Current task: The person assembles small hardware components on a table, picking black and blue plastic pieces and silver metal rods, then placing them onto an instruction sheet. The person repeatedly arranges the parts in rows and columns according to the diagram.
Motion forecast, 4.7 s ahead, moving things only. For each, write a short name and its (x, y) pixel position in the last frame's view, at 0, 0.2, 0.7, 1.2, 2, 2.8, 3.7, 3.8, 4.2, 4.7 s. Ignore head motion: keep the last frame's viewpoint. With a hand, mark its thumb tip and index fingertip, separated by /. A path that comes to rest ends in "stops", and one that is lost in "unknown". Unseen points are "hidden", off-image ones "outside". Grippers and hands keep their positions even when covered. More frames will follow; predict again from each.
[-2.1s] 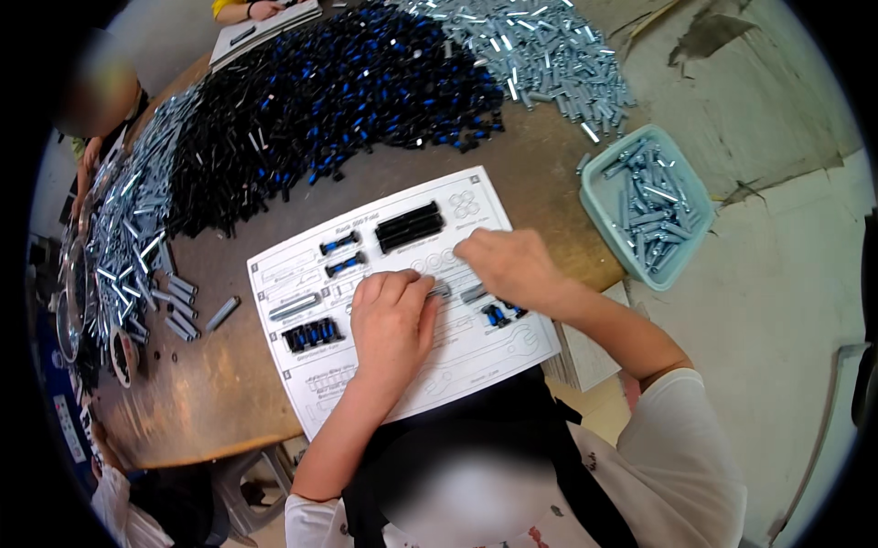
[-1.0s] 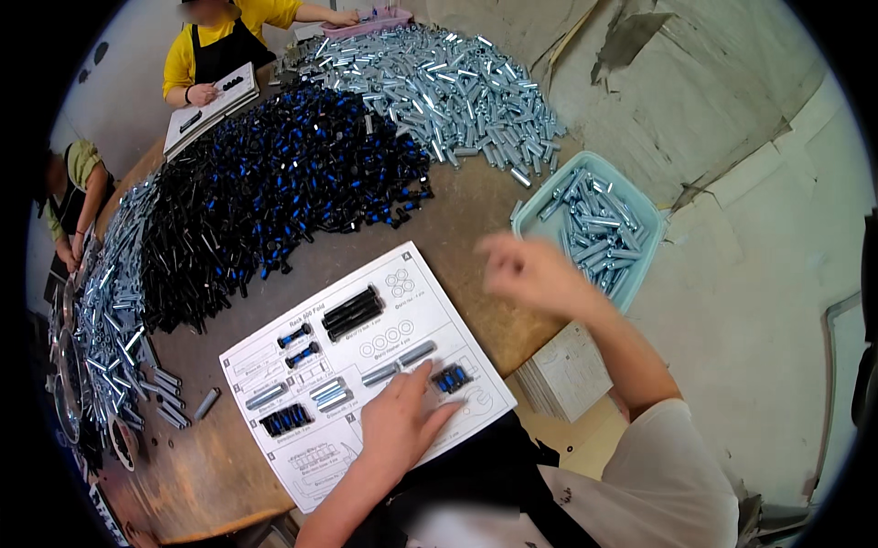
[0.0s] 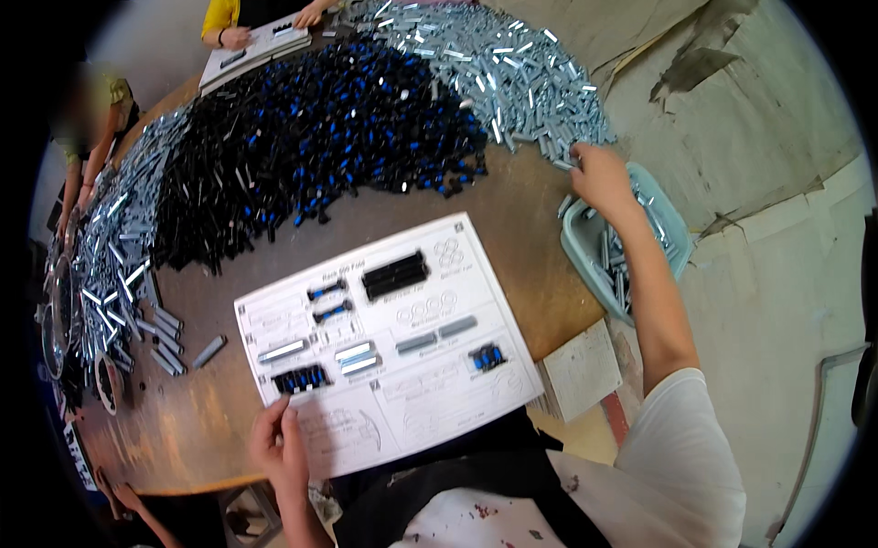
white instruction sheet with hardware: (384, 345) (381, 346) (381, 346) (381, 346) (386, 348) (291, 410) (231, 453) (224, 454) (213, 451) (206, 460)
pair of short silver rods: (573, 158) (496, 298) (420, 369) (431, 366) (219, 482) stops
left hand: (287, 411)/(284, 398) (361, 397)/(360, 375) (397, 398)/(389, 384) (412, 392)/(404, 380) (301, 464)/(301, 459) (261, 513)/(243, 497) (212, 530)/(198, 519) (207, 529)/(194, 519) (218, 525)/(215, 511) (187, 229)/(190, 212)
right hand: (576, 167)/(577, 156) (481, 322)/(463, 295) (447, 379)/(427, 367) (445, 376)/(435, 366) (470, 210)/(464, 207) (343, 270)/(335, 271) (225, 365)/(221, 361) (217, 372)/(214, 359) (219, 374)/(215, 358) (260, 290)/(263, 285)

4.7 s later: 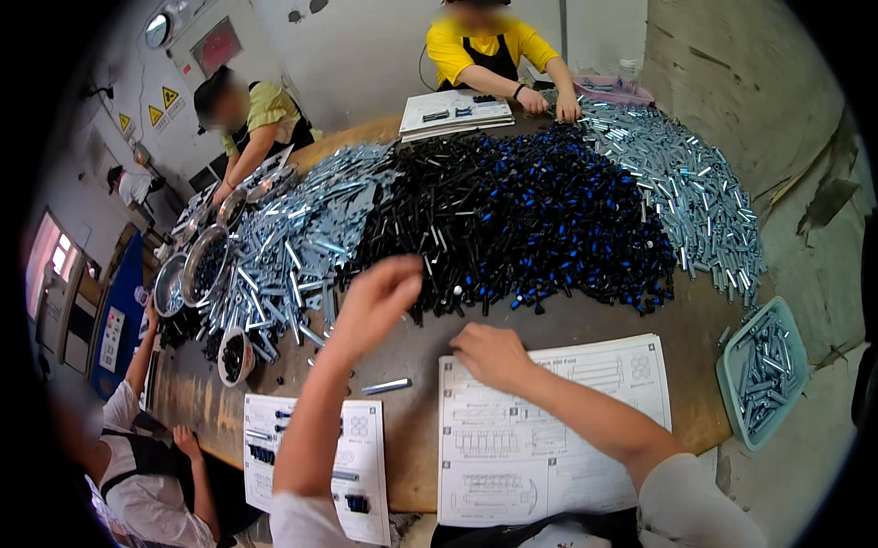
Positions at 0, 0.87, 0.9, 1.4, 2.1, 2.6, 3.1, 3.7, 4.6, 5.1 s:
bunch of long black bolts: hidden hidden hidden hidden hidden (453, 430) (385, 359) (388, 353) (593, 381) (601, 388)
bunch of long black bolts: hidden hidden hidden hidden hidden hidden hidden (449, 313) (607, 367) (599, 392)
left hand: (418, 283)/(418, 265) (437, 216)/(417, 218) (436, 219)/(416, 219) (431, 291)/(415, 276) (371, 347)/(370, 347) (448, 434)/(464, 436) (392, 356)/(391, 346) (389, 367)/(388, 355) (572, 388)/(566, 377) (567, 394)/(561, 368)
right hand: (458, 353)/(460, 349) (469, 356)/(470, 355) (468, 355)/(469, 355) (461, 356)/(470, 355) (468, 349)/(475, 340) (665, 380)/(666, 357) (455, 341)/(458, 332) (453, 334)/(452, 330) (613, 375)/(618, 366) (601, 360)/(610, 355)

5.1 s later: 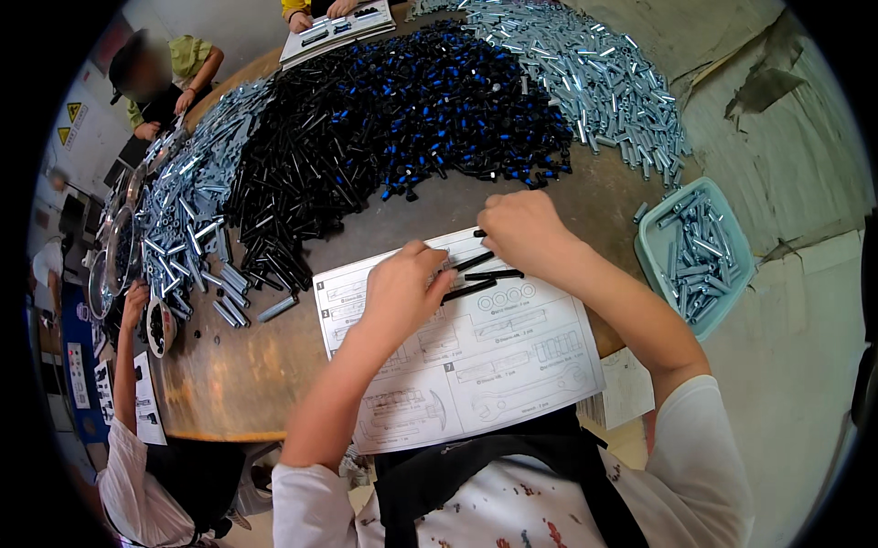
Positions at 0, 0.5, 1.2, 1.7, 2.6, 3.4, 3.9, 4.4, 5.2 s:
bunch of long black bolts: (471, 263) (488, 252) (477, 261) stops
short black and blue bolt: hidden hidden hidden (543, 181) (563, 324) (566, 346) stops
short black and blue bolt: hidden hidden hidden (530, 185) (566, 344) (557, 330) (560, 338) (562, 347) (561, 345)
short black and blue bolt: hidden hidden hidden hidden hidden (556, 204) (551, 325) (558, 346) (554, 347)
short black and blue bolt: hidden hidden hidden hidden hidden (534, 255) (547, 346) stops
left hand: (451, 280)/(442, 253) (477, 285)/(463, 249) (471, 287)/(461, 259) (528, 194)/(529, 183) (564, 357)/(567, 343) (525, 268)/(520, 257) (546, 368)/(539, 334) (550, 361)/(549, 311) (553, 364)/(550, 317)
right hand: (487, 240)/(496, 233) (527, 270)/(534, 226) (516, 264)/(509, 215) (540, 187)/(546, 178) (564, 328)/(557, 321) (557, 216)/(554, 204) (548, 328)/(540, 325) (570, 341)/(561, 334) (579, 344)/(571, 313)

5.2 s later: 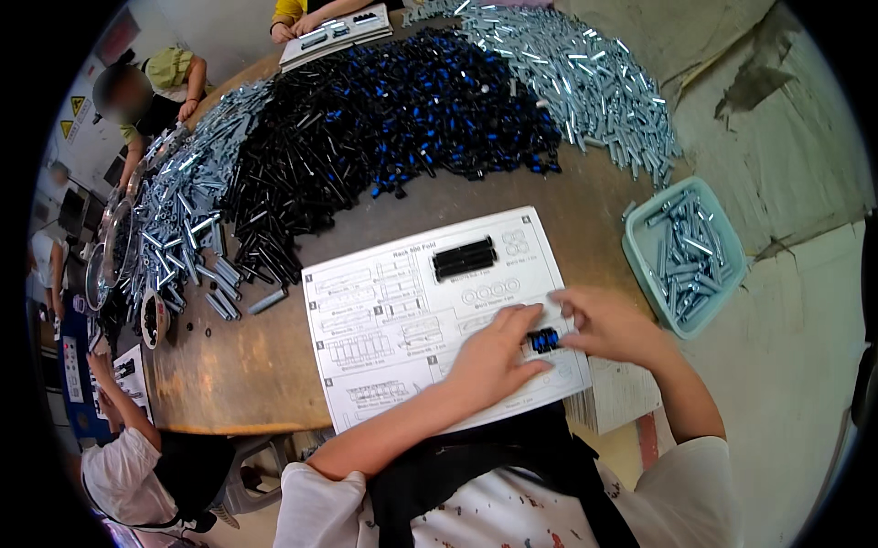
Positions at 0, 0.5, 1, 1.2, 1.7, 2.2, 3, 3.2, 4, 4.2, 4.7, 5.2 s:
short black and blue bolt: hidden (408, 181) (366, 250) (381, 266) stops
short black and blue bolt: hidden (476, 174) (425, 214) (402, 260) stops
short black and blue bolt: hidden hidden hidden hidden hidden hidden (353, 173) (351, 197) (390, 286) stops
short black and blue bolt: hidden hidden hidden hidden hidden hidden (397, 176) (398, 194) (405, 284) stops
left hand: (540, 358)/(537, 310) (414, 193)/(404, 189) (370, 259)/(376, 244) (387, 273)/(392, 263) (395, 272)/(395, 265) (370, 125)/(367, 101) (348, 178)/(361, 170) (348, 200)/(356, 188) (396, 297)/(393, 285) (397, 294)/(394, 284) (389, 284)/(384, 271) (358, 209)/(357, 201)
right hand: (567, 338)/(558, 307) (485, 185)/(482, 173) (438, 221)/(438, 214) (416, 264)/(418, 255) (416, 267)/(418, 258) (410, 122)/(409, 96) (408, 179)/(402, 176) (420, 161)/(404, 145) (423, 281)/(421, 282) (423, 281)/(423, 281) (425, 268)/(427, 265) (438, 210)/(434, 207)

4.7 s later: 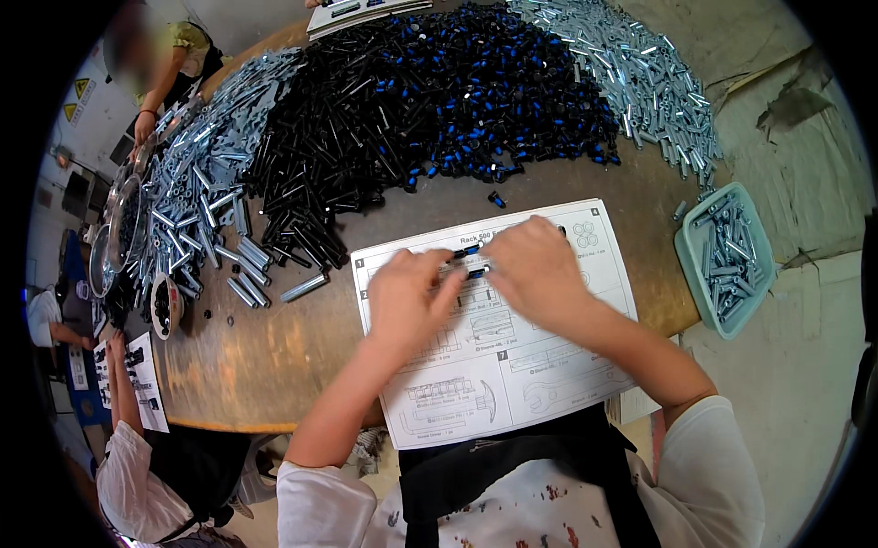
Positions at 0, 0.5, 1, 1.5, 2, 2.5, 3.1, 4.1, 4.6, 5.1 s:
short black and blue bolt: (497, 200) (482, 183) (445, 320) (446, 328) (447, 338) stops
short black and blue bolt: hidden (412, 174) (436, 333) stops
short black and blue bolt: hidden hidden hidden hidden (512, 160) (520, 159) (423, 338) stops
short black and blue bolt: hidden hidden hidden hidden (453, 165) (410, 235) (422, 345) (420, 337) stops
short black and blue bolt: hidden hidden hidden hidden hidden hidden hidden (502, 189) (415, 338) (414, 342)
short black and blue bolt: hidden hidden hidden hidden hidden hidden hidden (426, 244) (413, 344) (405, 337)
left hand: (453, 273)/(447, 258) (407, 187)/(406, 178) (441, 347)/(436, 337) (445, 360)/(443, 345) (451, 184)/(452, 164) (401, 248)/(397, 242) (423, 354)/(420, 346) (414, 258)/(411, 248) (410, 356)/(406, 351) (466, 184)/(472, 171)
right hand: (497, 258)/(498, 254) (496, 194)/(490, 190) (445, 309)/(449, 308) (446, 321)/(446, 316) (523, 173)/(518, 163) (523, 168)/(523, 161) (429, 324)/(424, 318) (505, 197)/(504, 188) (409, 323)/(420, 318) (505, 166)/(503, 156)

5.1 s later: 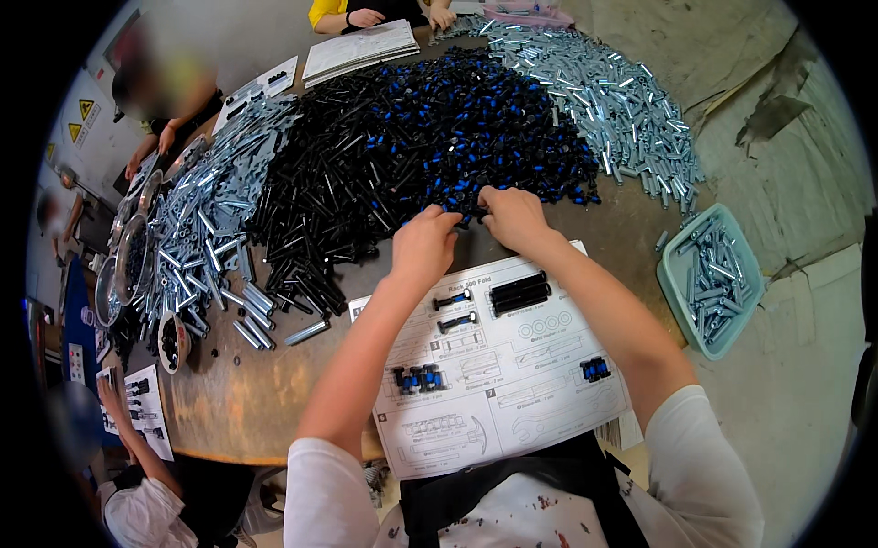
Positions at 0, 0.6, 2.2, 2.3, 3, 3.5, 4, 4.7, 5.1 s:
short black and blue bolt: (438, 377) (438, 377) (412, 394) (435, 383) stops
short black and blue bolt: (429, 375) (429, 375) (406, 395) (427, 383) stops
short black and blue bolt: (423, 379) (423, 379) (400, 396) (420, 385) stops
short black and blue bolt: (414, 378) (414, 378) (394, 398) (413, 386) stops
short black and blue bolt: (407, 382) (407, 382) (388, 399) (406, 388) stops
short black and blue bolt: (399, 378) (399, 378) (383, 400) (399, 388) stops
short black and blue bolt: (481, 211) (435, 308) (379, 402) (393, 390) stops
short black and blue bolt: (458, 222) (373, 369) (374, 404) (387, 391) stops
pair of long silver rods: hidden hidden hidden hidden (702, 255) (397, 353) stops
left hand: (452, 235)/(457, 223) (372, 378)/(369, 373) (390, 413)/(376, 381) (370, 421)/(346, 379) (331, 375)/(331, 366) (340, 379)/(338, 372) (330, 380)/(332, 373) (332, 406)/(328, 401) (329, 407)/(328, 401)
right hand: (489, 215)/(488, 205) (441, 301)/(447, 302) (413, 410)/(395, 375) (447, 384)/(436, 341) (700, 256)/(709, 253) (419, 354)/(425, 348) (440, 336)/(441, 331) (638, 178)/(654, 181) (633, 192)/(643, 178)

